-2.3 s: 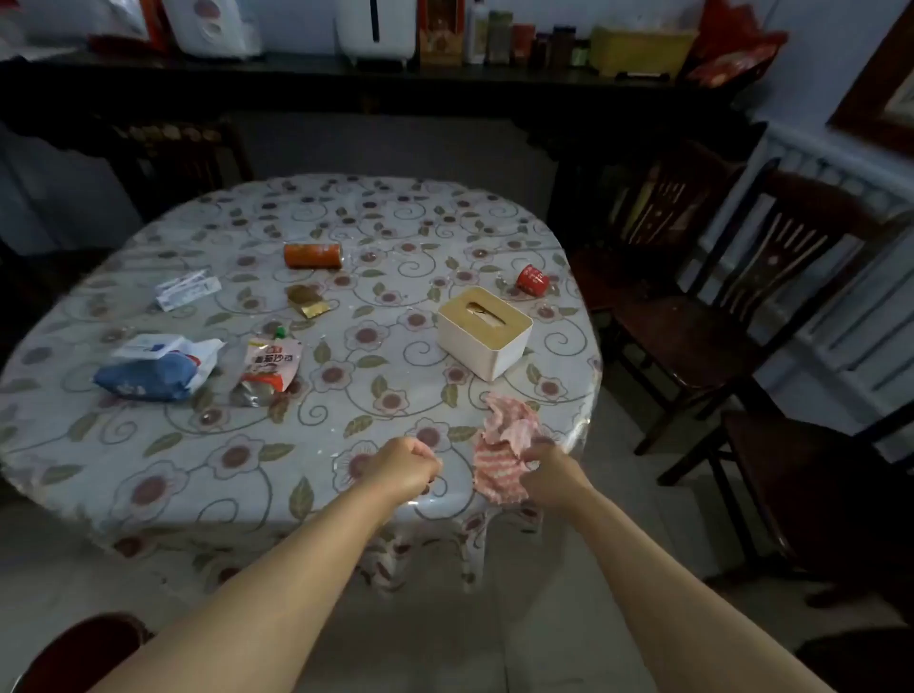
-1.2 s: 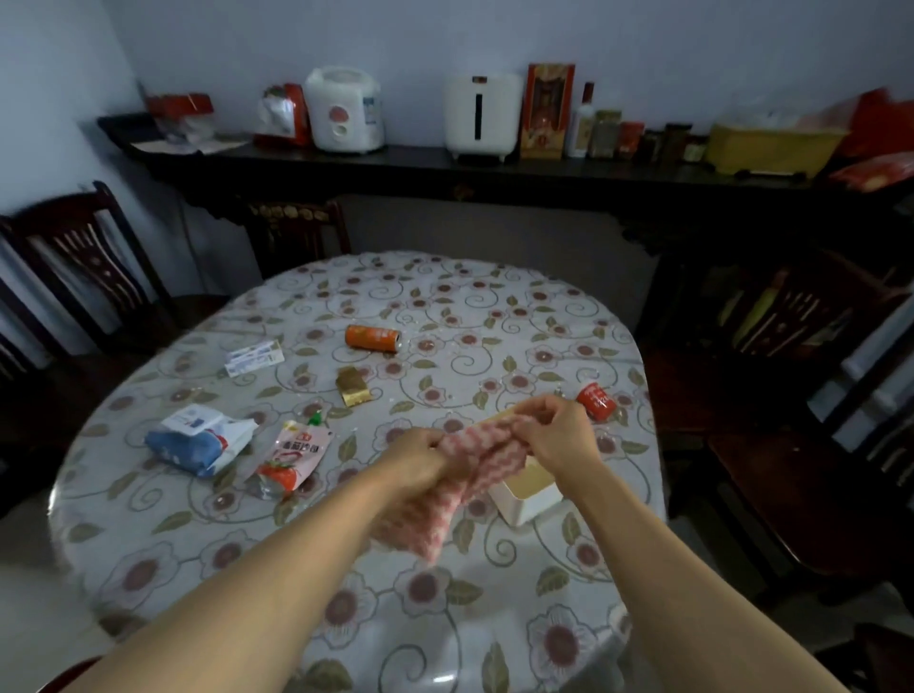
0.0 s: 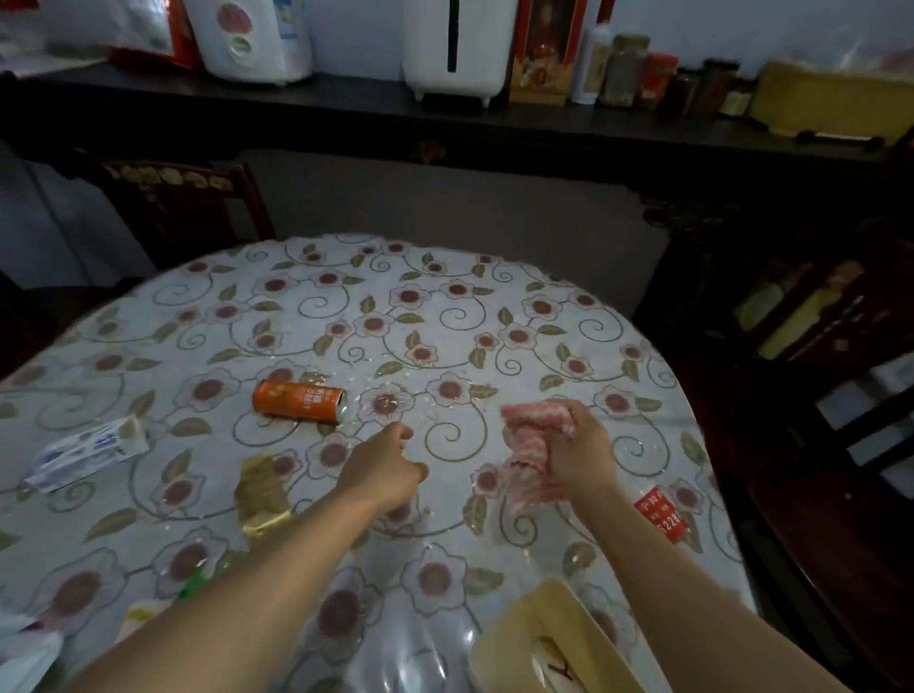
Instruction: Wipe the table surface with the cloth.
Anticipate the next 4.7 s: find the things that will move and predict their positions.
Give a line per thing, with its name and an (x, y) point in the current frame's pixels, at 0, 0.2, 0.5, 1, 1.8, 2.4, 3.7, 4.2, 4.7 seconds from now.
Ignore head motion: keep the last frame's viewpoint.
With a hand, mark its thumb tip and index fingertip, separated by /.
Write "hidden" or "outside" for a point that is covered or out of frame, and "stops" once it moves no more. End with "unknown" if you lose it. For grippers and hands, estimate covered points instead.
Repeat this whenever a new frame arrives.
pink striped cloth: (533, 450) (540, 403) (554, 350) (442, 454) (616, 385) (568, 371) (399, 420) (408, 329) (382, 478)
left hand: (427, 461)/(413, 424) (436, 431)/(422, 395) (440, 439)/(425, 382) (428, 453)/(425, 389) (510, 428)/(503, 381) (447, 409)/(432, 355) (379, 372)/(361, 340) (342, 366)/(324, 334) (340, 371)/(328, 344)
right hand: (543, 428)/(533, 409) (540, 386)/(536, 374) (562, 360)/(556, 338) (452, 455)/(429, 443) (619, 397)/(617, 382) (570, 377)/(558, 367) (397, 422)/(397, 427) (410, 330)/(394, 317) (374, 482)/(373, 475)

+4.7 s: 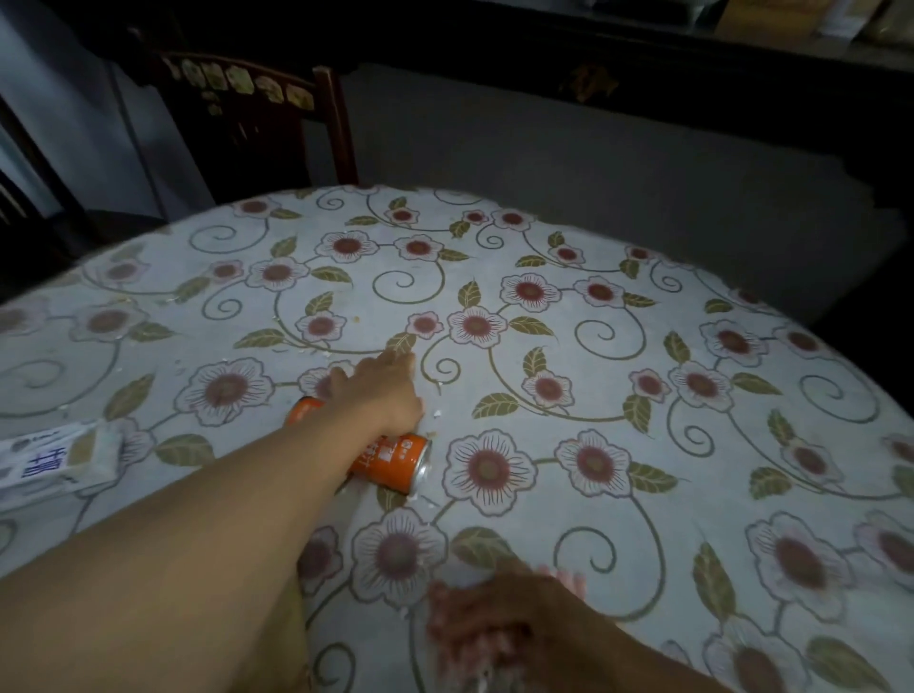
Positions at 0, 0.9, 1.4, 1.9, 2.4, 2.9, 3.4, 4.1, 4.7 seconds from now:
pink striped cloth: (478, 636) (462, 547) (485, 401) (398, 439) (417, 338) (315, 400) outside outside (751, 642)
orange drink can: (374, 453) (343, 450) (295, 356) (281, 349) (233, 331) (219, 356) (186, 439) (239, 611) (485, 565)
gold foil wrapper: (290, 643) (290, 643) (290, 643) (290, 643) (290, 643) (290, 643) outside outside hidden
left hand: (424, 399)/(410, 350) (347, 483)/(351, 398) (327, 391)/(287, 342) (312, 367)/(274, 329) (269, 343)/(221, 304) (257, 366)/(212, 328) (237, 451)/(190, 392) (299, 628)/(254, 535) (527, 590)/(476, 510)
right hand: (466, 648)/(462, 619) (475, 570)/(430, 513) (497, 407)/(471, 374) (413, 448)/(368, 426) (425, 341)/(408, 327) (335, 402)/(304, 400) outside outside (775, 651)/(738, 599)

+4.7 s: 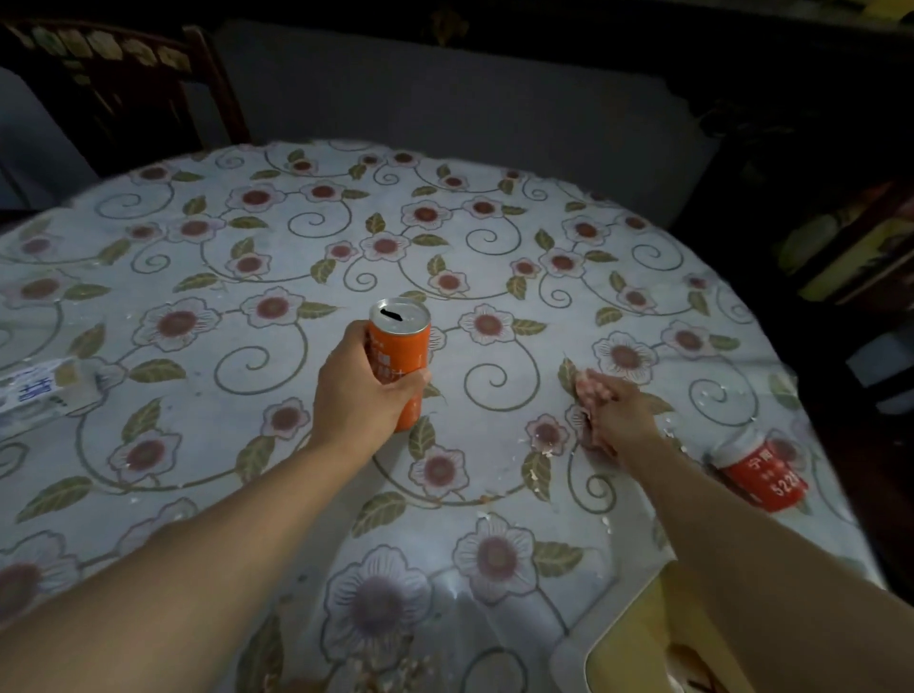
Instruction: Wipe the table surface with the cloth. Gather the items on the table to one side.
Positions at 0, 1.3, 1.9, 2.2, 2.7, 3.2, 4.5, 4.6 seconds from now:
pink striped cloth: (591, 400) (418, 564) stops
orange drink can: (400, 354) (386, 313) (451, 314) stops
small red cup with white lid: (760, 470) (760, 470) (760, 470) (795, 484) (748, 471) (764, 479) (622, 327) (623, 336)
white tissue box with wooden lid: (671, 643) (671, 643) (671, 643) (671, 643) (671, 643) outside (540, 301) (545, 300)
left hand: (431, 368)/(391, 332) (416, 329)/(375, 291) (472, 330)/(429, 290) (486, 377)/(429, 344) (642, 522)/(577, 470) (651, 637)/(615, 580) (509, 281)/(476, 241) (517, 283)/(488, 234)
right hand: (603, 398)/(583, 379) (459, 378)/(475, 398) (592, 400)/(595, 375) (707, 446)/(738, 402) (744, 471)/(786, 422) (759, 489)/(808, 427) (622, 319)/(658, 283) (625, 334)/(655, 301)

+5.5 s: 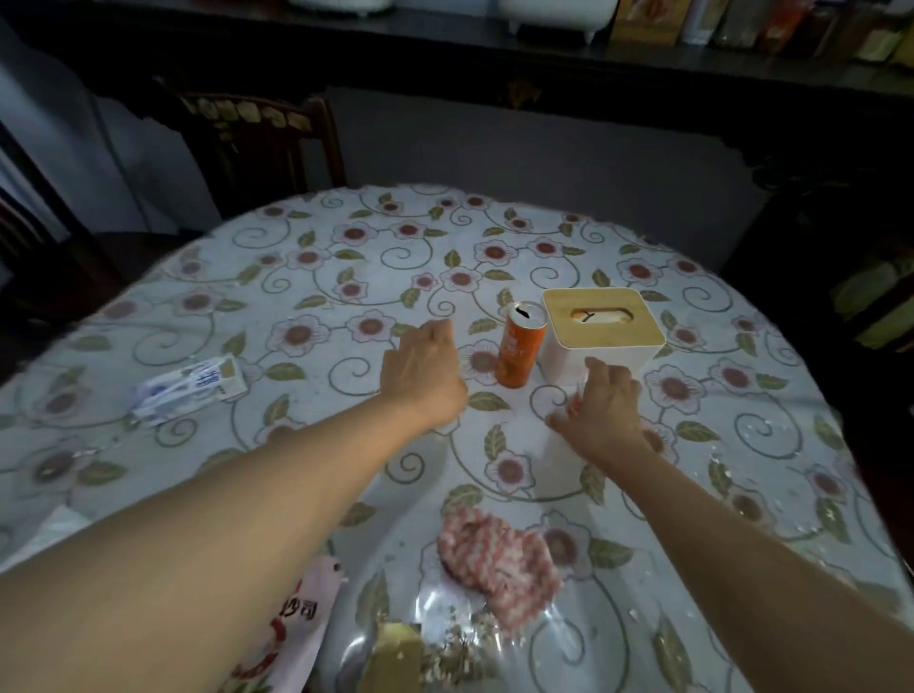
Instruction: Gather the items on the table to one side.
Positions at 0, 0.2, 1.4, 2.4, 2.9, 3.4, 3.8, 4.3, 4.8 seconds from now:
ketchup pouch with green cap: (293, 629) (293, 629) (251, 569) (414, 386) (492, 315) (491, 306) (495, 301) (505, 292) (505, 292)
blue and white wet wipes pack: (50, 534) (50, 534) (48, 625) (174, 508) (413, 355) (430, 357) (424, 353) stops
small white milk carton: (188, 389) (188, 389) (188, 389) (188, 389) (188, 389) (188, 389) (188, 389) (188, 389) (211, 383)
left hand: (455, 375)/(447, 320) (398, 411)/(383, 350) (146, 593)/(191, 553) (211, 401)/(214, 407) (368, 293)/(355, 289) (416, 317)/(413, 301) (409, 340)/(395, 312) (244, 382)/(231, 331) (194, 403)/(184, 367)
right hand: (547, 412)/(593, 358) (489, 438)/(533, 376) (236, 533)/(268, 508) (421, 336)/(421, 336) (507, 272)/(510, 277) (500, 271)/(511, 269) (489, 286)/(511, 251) (307, 356)/(333, 313) (298, 390)/(323, 352)

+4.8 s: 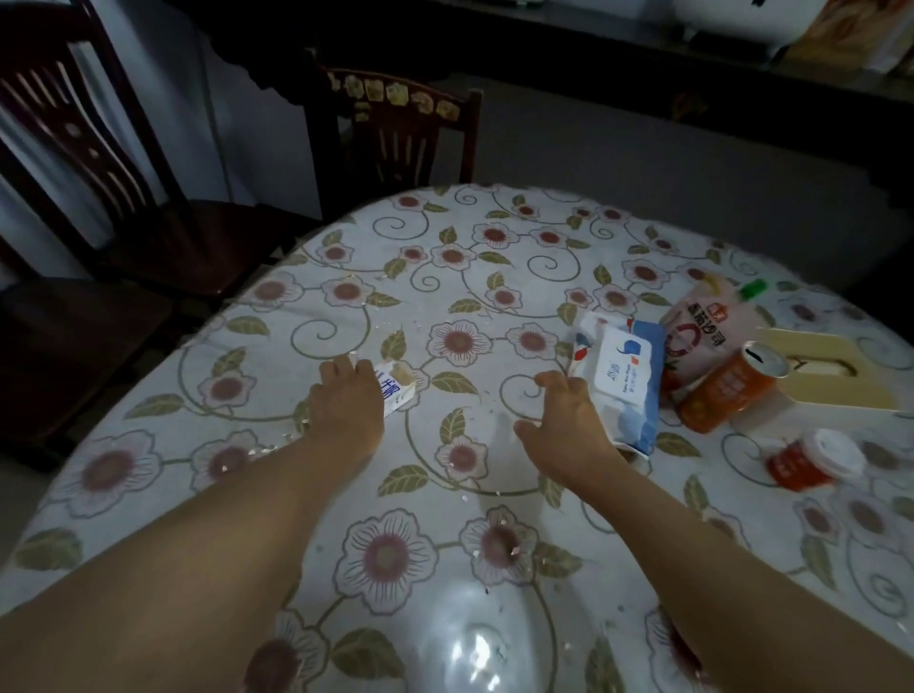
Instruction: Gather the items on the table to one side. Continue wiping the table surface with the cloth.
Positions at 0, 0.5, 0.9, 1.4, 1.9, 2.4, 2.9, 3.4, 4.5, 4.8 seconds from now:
pink striped cloth: (685, 657) (685, 657) (685, 657) (685, 657) (682, 633) outside outside outside outside (891, 432)
small white milk carton: (386, 389) (641, 419) (754, 415) (725, 428) stops
left hand: (369, 410)/(359, 368) (637, 452)/(605, 395) (749, 437)/(724, 399) (725, 490)/(685, 434) (661, 526)/(649, 464) (721, 561)/(719, 506) outside outside (893, 494)/(888, 462) (867, 484)/(865, 439)
right hand: (519, 418)/(538, 375) (706, 445)/(728, 408) (835, 470)/(846, 438) (806, 512)/(804, 462) (716, 639)/(694, 573) outside/(892, 683) outside outside outside outside

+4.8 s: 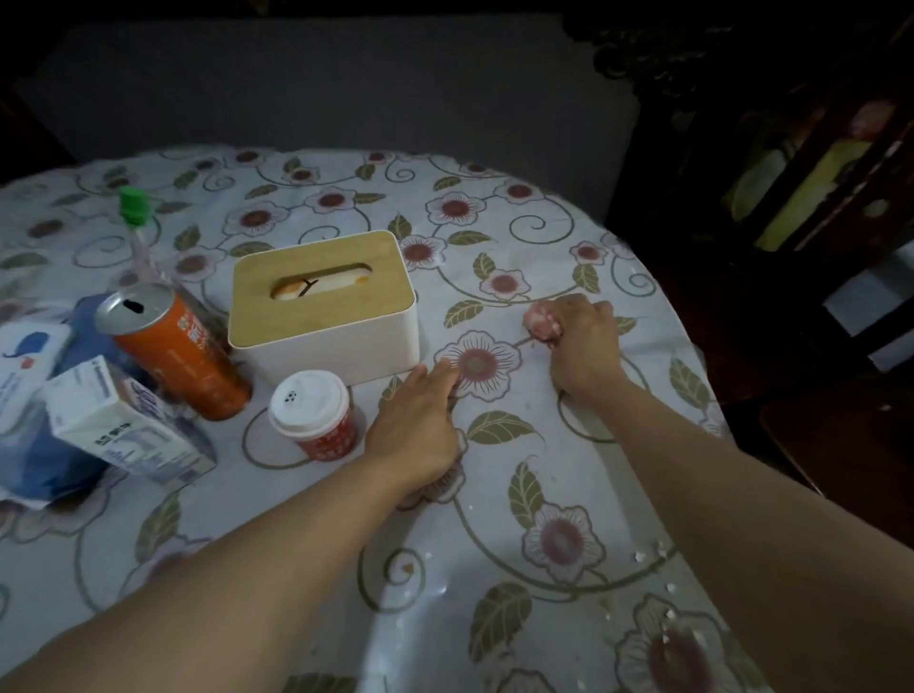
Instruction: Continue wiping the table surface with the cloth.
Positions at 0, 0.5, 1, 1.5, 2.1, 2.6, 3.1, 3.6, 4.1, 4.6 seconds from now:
pink striped cloth: (544, 321) (480, 670) (663, 561) outside outside outside (508, 495) outside outside outside
left hand: (445, 411)/(452, 351) (463, 441)/(490, 409) (535, 503)/(573, 452) (543, 670)/(588, 594) (373, 646)/(404, 550) (305, 604)/(331, 524) (198, 644)/(223, 554) (111, 651)/(153, 559) (83, 669)/(141, 578) outside
right hand: (570, 331)/(552, 302) (504, 654)/(452, 671) (689, 602)/(629, 560) outside/(810, 672) outside outside (540, 539)/(532, 466) outside outside outside

